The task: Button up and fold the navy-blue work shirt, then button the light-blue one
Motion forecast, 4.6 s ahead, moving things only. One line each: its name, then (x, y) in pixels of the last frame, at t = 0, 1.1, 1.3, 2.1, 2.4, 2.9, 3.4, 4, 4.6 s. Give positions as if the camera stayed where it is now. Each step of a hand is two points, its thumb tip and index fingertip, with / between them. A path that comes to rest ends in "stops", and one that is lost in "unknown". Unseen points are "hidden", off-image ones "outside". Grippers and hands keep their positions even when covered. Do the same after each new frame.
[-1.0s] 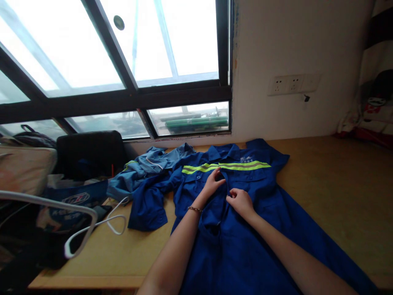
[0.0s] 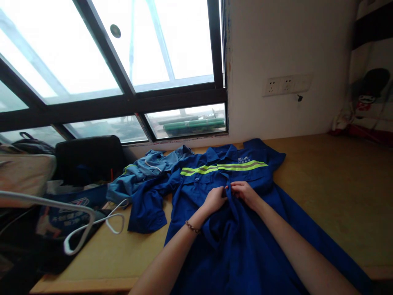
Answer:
navy-blue work shirt: (228, 215) (225, 211) (225, 212) (226, 213) (225, 213) (225, 214) (226, 214) (226, 214) (228, 203)
left hand: (228, 198)/(227, 196) (220, 189)/(222, 188) (221, 191)/(222, 190) (224, 195)/(224, 194) (221, 190)/(218, 193) (222, 193)/(217, 189) (225, 196)/(220, 191) (221, 190)/(222, 189) (220, 180)/(219, 175)
right hand: (233, 188)/(226, 188) (226, 190)/(222, 190) (226, 190)/(223, 190) (226, 195)/(227, 197) (223, 196)/(225, 196) (224, 189)/(225, 193) (225, 188)/(229, 196) (221, 200)/(222, 203) (234, 261)/(225, 232)

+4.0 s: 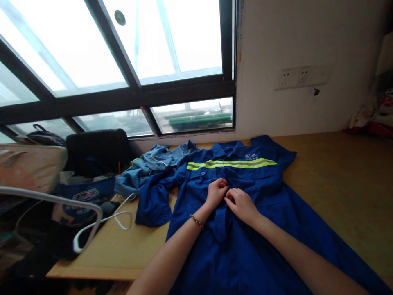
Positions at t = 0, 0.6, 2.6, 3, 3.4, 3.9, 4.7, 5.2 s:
navy-blue work shirt: (234, 212) (236, 202) (233, 208) (232, 209) (230, 209) (230, 205) stops
left hand: (228, 188)/(229, 186) (227, 178)/(226, 172) (232, 217)/(231, 215) (230, 215)/(236, 210) (230, 211)/(233, 200) (224, 194)/(223, 191) (231, 201)/(227, 199) (232, 199)/(226, 199)
right hand: (228, 198)/(229, 201) (242, 262)/(233, 232) outside (226, 224)/(231, 218) (231, 220)/(237, 224) (231, 195)/(229, 193) (230, 199)/(231, 200) (231, 203)/(231, 204)

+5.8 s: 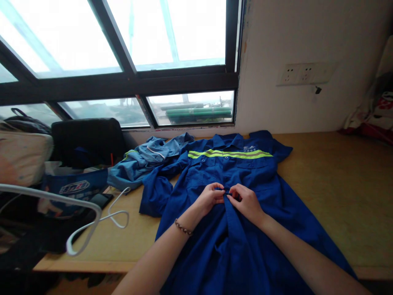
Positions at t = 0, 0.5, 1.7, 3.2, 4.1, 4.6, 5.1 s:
left hand: (226, 193)/(223, 188) (227, 193)/(223, 188) (229, 194)/(235, 184) (220, 205)/(225, 203) (221, 218)/(224, 214) (224, 204)/(222, 200) (219, 207)/(218, 205)
right hand: (231, 196)/(230, 196) (230, 196)/(231, 194) (232, 199)/(234, 201) (227, 197)/(235, 206) (233, 187)/(233, 189) (237, 195)/(230, 183) (233, 191)/(233, 192)

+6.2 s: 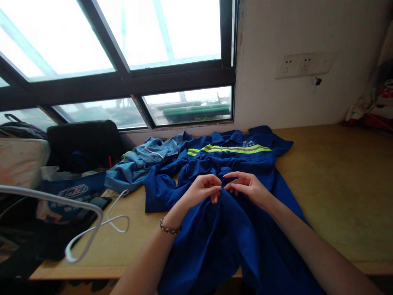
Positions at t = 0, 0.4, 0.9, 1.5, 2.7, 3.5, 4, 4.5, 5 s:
left hand: (223, 189)/(221, 187) (224, 193)/(221, 184) (226, 197)/(226, 185) (227, 191)/(224, 192) (225, 187)/(224, 194) (225, 195)/(222, 198) (224, 195)/(226, 194) (223, 196)/(220, 195) (224, 192)/(226, 192)
right hand: (232, 186)/(225, 177) (228, 189)/(223, 180) (227, 194)/(224, 187) (230, 193)/(227, 192) (226, 186)/(230, 189) (225, 190)/(227, 198) (225, 189)/(230, 197) (224, 196)/(226, 201) (226, 185)/(231, 192)

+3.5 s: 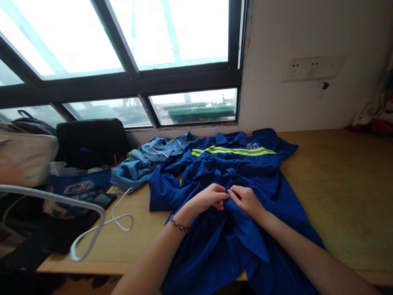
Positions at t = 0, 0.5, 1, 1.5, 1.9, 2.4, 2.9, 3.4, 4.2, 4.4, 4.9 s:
navy-blue work shirt: (233, 194) (233, 194) (233, 194) (232, 194) (233, 184) (236, 179) (236, 180) stops
left hand: (231, 197)/(227, 200) (229, 196)/(231, 195) (228, 197)/(225, 196) (229, 194)/(230, 193) (222, 176)/(225, 178) (227, 171)/(227, 170) (217, 190)/(226, 183) (209, 183)/(217, 179) (211, 180)/(209, 179) (208, 175)/(205, 175) (210, 177)/(206, 178)
right hand: (230, 192)/(232, 199) (230, 190)/(235, 199) (229, 197)/(231, 202) (231, 187)/(236, 194) (229, 171)/(231, 178) (237, 196)/(227, 189) (245, 177)/(243, 173) (250, 171)/(248, 171) (255, 169)/(256, 165) (256, 169)/(256, 165) (258, 168)/(259, 165)

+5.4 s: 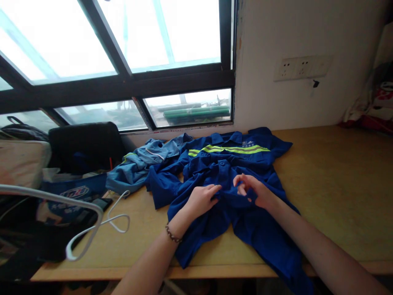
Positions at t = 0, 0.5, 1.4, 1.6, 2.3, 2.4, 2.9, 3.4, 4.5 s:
left hand: (220, 198)/(223, 191) (218, 198)/(224, 198) (224, 198)/(224, 193) (226, 199)/(223, 194) (225, 198)/(219, 193) (226, 199)/(219, 193) (227, 196)/(221, 193) (225, 196)/(223, 198) (225, 196)/(226, 199)
right hand: (241, 174)/(235, 185) (226, 197)/(222, 195) (226, 194)/(225, 194) (226, 194)/(226, 197) (222, 197)/(222, 190) (222, 196)/(222, 194) (225, 192)/(225, 195) (226, 190)/(225, 189) (225, 192)/(225, 190)

